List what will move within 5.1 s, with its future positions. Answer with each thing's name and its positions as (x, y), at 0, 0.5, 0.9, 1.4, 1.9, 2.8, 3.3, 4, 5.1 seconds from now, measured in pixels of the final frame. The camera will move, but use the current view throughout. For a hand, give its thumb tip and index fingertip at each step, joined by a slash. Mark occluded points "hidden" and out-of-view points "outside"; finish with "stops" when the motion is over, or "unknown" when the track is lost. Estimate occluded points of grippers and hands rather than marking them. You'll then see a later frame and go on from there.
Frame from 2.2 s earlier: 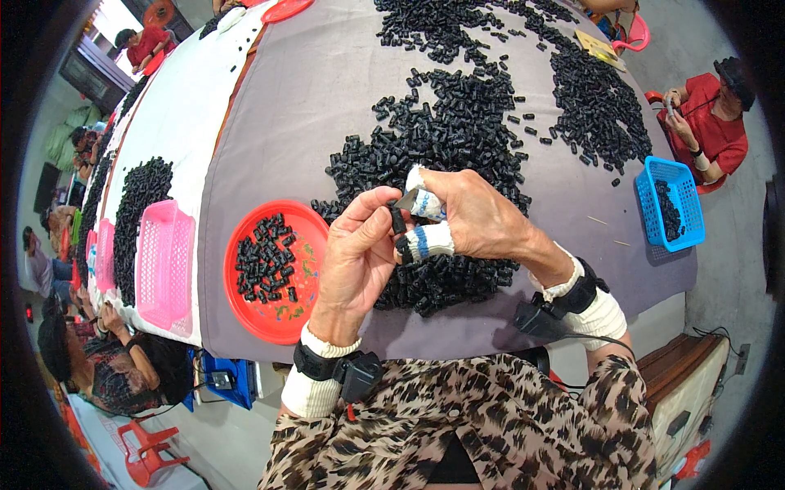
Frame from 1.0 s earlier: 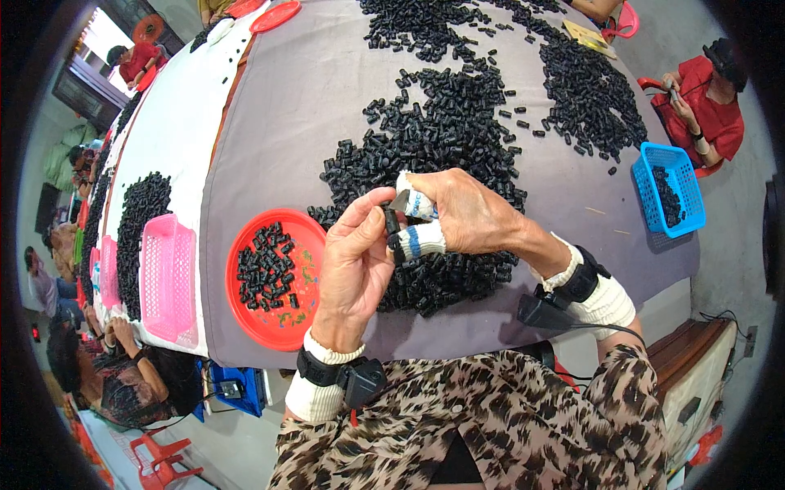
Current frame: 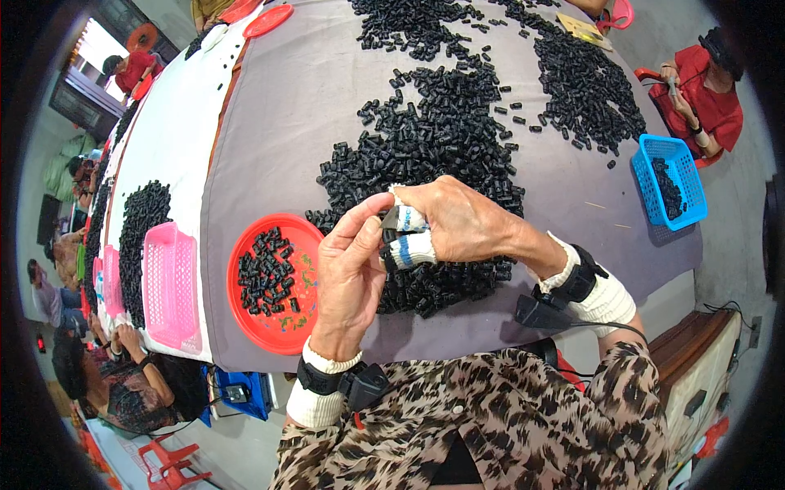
small metal trimming blade: (391, 218) (393, 215) (394, 214) (395, 224) (400, 212) (403, 199) (388, 215) stops

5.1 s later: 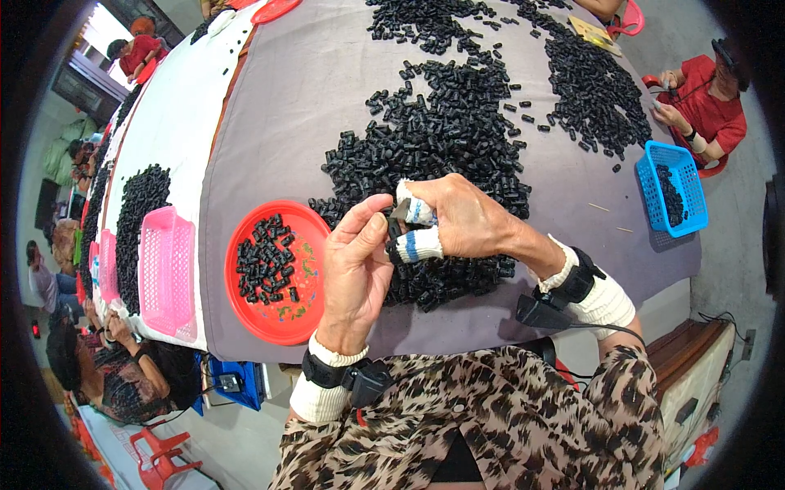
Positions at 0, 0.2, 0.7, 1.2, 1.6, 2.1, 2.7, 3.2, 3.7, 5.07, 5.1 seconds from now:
small metal trimming blade: (401, 209) (397, 209) (399, 215) (439, 169) (449, 176) (377, 170) (375, 172) (379, 180) (387, 192) (403, 193) (403, 193)
small black plastic part: (394, 227) (390, 228) (376, 224) hidden hidden hidden hidden hidden hidden hidden hidden
small black plastic part: hidden hidden hidden hidden hidden (377, 193) (362, 193) (376, 196) (382, 199) (392, 208) (391, 209)
left hand: (377, 220)/(384, 199) (372, 219)/(380, 195) (361, 220)/(367, 198) (408, 231)/(405, 223) (418, 219)/(417, 206) (360, 186)/(369, 164) (334, 188)/(355, 163) (354, 184)/(376, 164) (361, 185)/(377, 167) (372, 192)/(389, 176) (373, 193)/(390, 176)
right hand: (397, 249)/(413, 222) (395, 250)/(408, 223) (398, 252)/(413, 227) (445, 184)/(457, 180) (454, 194)/(460, 192) (386, 202)/(387, 169) (368, 221)/(384, 179) (383, 222)/(399, 183) (389, 226)/(403, 192) (396, 231)/(410, 202) (396, 232)/(411, 202)

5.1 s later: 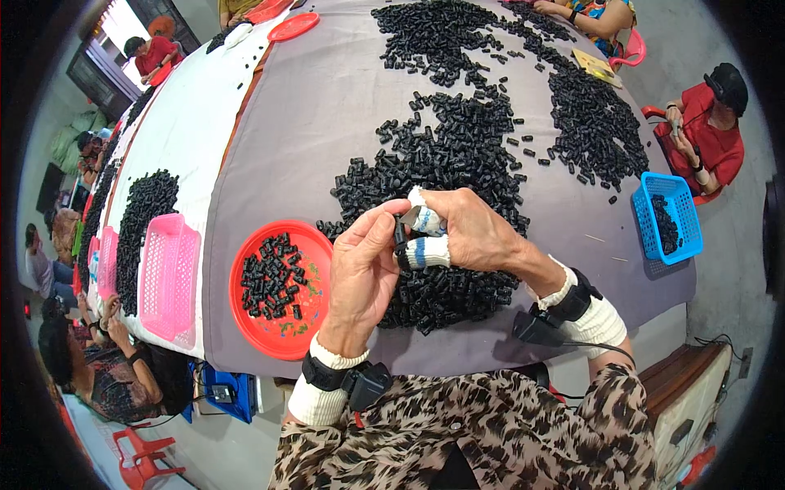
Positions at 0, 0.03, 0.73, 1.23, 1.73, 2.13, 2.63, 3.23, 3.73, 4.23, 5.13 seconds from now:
small metal trimming blade: (411, 217) (411, 217) (406, 215) (406, 221) (406, 215) (406, 219) (406, 219) (405, 212) (406, 211) (444, 175) (412, 206)
left hand: (383, 214)/(399, 200) (384, 216)/(400, 201) (386, 218)/(401, 203) (387, 220)/(402, 205) (379, 219)/(397, 202) (383, 221)/(400, 204) (385, 220)/(402, 204) (381, 221)/(393, 205) (376, 223)/(384, 209) (407, 247)/(405, 238) (397, 238)/(394, 222)
right hand: (403, 252)/(417, 225) (403, 253)/(418, 226) (405, 250)/(419, 227) (407, 252)/(414, 226) (402, 253)/(415, 228) (406, 258)/(419, 231) (405, 252)/(426, 230) (403, 252)/(416, 227) (402, 249)/(414, 225) (440, 195)/(454, 198) (415, 231)/(414, 215)

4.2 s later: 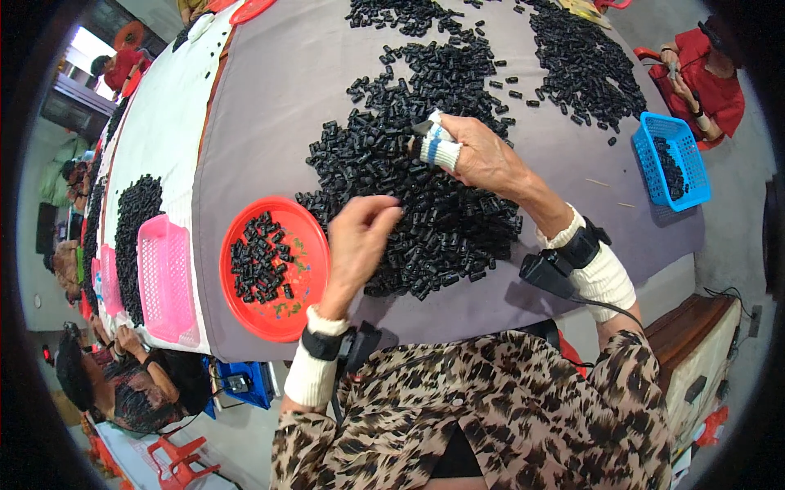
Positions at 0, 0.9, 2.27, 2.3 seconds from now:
small metal trimming blade: (422, 127) (385, 166) (361, 188) (360, 189)
small black plastic part: hidden (374, 190) (355, 206) (355, 206)
left hand: (393, 211)/(390, 202) (374, 204)/(369, 186) (331, 192)/(353, 171) (332, 191)/(354, 171)
right hand: (420, 150)/(438, 151) (393, 194)/(390, 176) (365, 234)/(384, 195) (365, 234)/(384, 195)

